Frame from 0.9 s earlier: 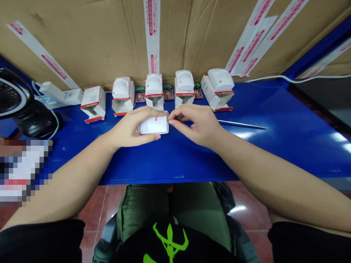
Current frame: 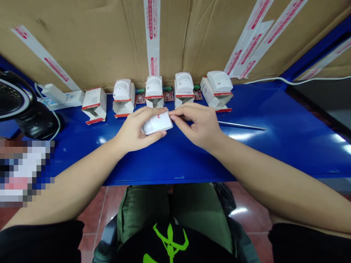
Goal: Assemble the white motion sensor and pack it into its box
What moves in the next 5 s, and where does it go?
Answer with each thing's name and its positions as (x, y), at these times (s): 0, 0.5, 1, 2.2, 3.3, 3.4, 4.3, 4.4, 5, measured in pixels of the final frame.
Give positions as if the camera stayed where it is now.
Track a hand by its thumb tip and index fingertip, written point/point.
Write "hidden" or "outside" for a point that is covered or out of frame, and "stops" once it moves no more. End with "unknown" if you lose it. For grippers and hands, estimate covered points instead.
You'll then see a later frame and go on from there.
white motion sensor: (157, 123) (159, 125) (159, 124) (160, 130) stops
left hand: (166, 135)/(167, 112) (167, 136)/(169, 114) (168, 135)/(170, 113) (168, 142)/(174, 121) stops
right hand: (170, 116)/(165, 121) (172, 118)/(171, 122) (172, 117)/(171, 121) (174, 124)/(172, 129) stops

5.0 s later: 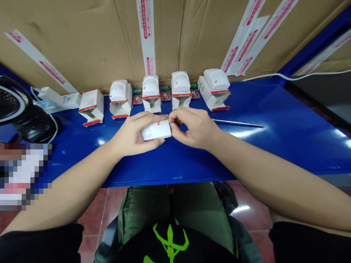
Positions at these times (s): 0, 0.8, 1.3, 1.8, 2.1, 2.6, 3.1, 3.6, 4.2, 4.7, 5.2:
white motion sensor: (156, 130) (157, 129) (154, 133) (152, 134) (152, 134) stops
yellow and black screwdriver: (221, 122) (221, 122) (210, 111) (304, 15) (282, 75) (229, 138) (220, 142) (220, 142) (223, 131) (221, 134) hidden
left hand: (164, 140)/(170, 121) (165, 139)/(169, 118) (158, 141)/(165, 126) (154, 143)/(163, 129) (155, 143)/(163, 129) (160, 145)/(162, 131) (158, 144)/(167, 135) stops
right hand: (172, 124)/(170, 128) (173, 110)/(176, 119) (191, 118)/(197, 115) outside/(255, 72) (287, 52)/(273, 93) (232, 146)/(241, 142) (225, 144)/(226, 148) (225, 144)/(226, 149) (232, 131)/(225, 131) (221, 136)/(225, 138) unknown

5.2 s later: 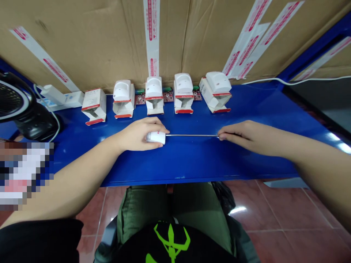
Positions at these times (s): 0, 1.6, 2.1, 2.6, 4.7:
yellow and black screwdriver: hidden (228, 136) (254, 142) stops
left hand: (162, 144)/(169, 135) (165, 169)/(173, 148) unknown

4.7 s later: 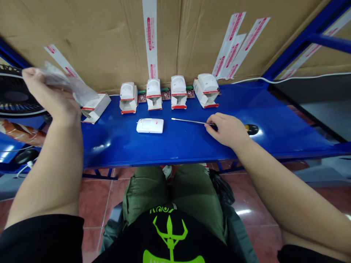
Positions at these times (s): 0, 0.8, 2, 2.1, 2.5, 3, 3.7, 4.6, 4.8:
white motion sensor: (150, 126) (150, 126) (182, 100) (181, 100) (180, 99) (183, 97) (184, 97) (176, 106) (175, 110)
clear plastic bag: (69, 84) (141, 104) (158, 118) (158, 118) (159, 118) (160, 119) (157, 121) (156, 116) (158, 117)
left hand: (42, 65)/(39, 77) (144, 96)/(144, 97) (166, 121)/(149, 121) (167, 121)/(147, 118) (164, 119)/(150, 117) (161, 118)/(158, 121) (165, 121)/(160, 124) (160, 117)/(165, 107) (163, 120)/(167, 108)
right hand: (205, 124)/(205, 127) (153, 132)/(151, 121) (179, 104)/(178, 94) (177, 104)/(177, 95) (179, 95)/(177, 98) (184, 89)/(176, 97) (183, 89)/(178, 95) (166, 118)/(180, 96) (163, 121)/(176, 99)

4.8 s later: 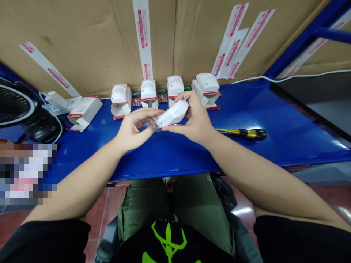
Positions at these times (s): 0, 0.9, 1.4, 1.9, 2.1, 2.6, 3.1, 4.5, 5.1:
white motion sensor: (173, 115) (164, 115) (158, 123) (156, 126) (157, 125) (156, 127) (160, 132) (163, 111) (165, 109)
clear plastic bag: (152, 125) (155, 123) (153, 130) (153, 133) (154, 133) (154, 134) (160, 133) (167, 107) (167, 108)
left hand: (159, 128)/(163, 114) (163, 126)/(158, 111) (162, 120)/(161, 104) (158, 113)/(157, 110) (164, 126)/(160, 108) (163, 120)/(157, 112) (163, 121)/(157, 120) (154, 109)/(154, 109) (155, 108)/(157, 109)
right hand: (159, 130)/(173, 103) (164, 119)/(172, 110) (161, 122)/(170, 106) (164, 117)/(165, 112) (163, 115)/(167, 110) (158, 124)/(166, 118) (160, 117)/(169, 114) (169, 113)/(171, 96) (168, 108)/(167, 105)

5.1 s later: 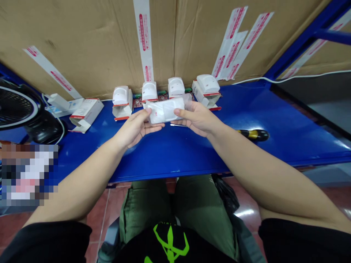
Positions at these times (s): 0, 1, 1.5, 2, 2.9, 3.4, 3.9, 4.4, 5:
white motion sensor: (166, 110) (164, 115) (169, 120) (172, 115) (176, 99) (184, 96) (177, 108) (176, 113) (170, 112)
clear plastic bag: (168, 110) (168, 113) (171, 118) (174, 113) (174, 96) (183, 93) (177, 107) (177, 111) (173, 111)
white and red cardboard box: (87, 114) (87, 114) (89, 114) (81, 70) (153, 112) (163, 110) (156, 107) (155, 108) (141, 92)
left hand: (157, 110)/(159, 111) (158, 111)/(154, 111) (92, 102)/(78, 104) (88, 80)/(69, 75) (155, 125)/(150, 107) (157, 135)/(156, 112) (158, 133)/(148, 112) (159, 131)/(151, 110) (148, 119)/(146, 94)
right hand: (170, 109)/(168, 106) (172, 106)/(173, 101) (169, 111)/(170, 109) (173, 104)/(174, 104) (184, 88)/(177, 89) (189, 86)/(176, 91) (183, 94)/(175, 95) (181, 96)/(175, 94) (174, 100)/(176, 103)

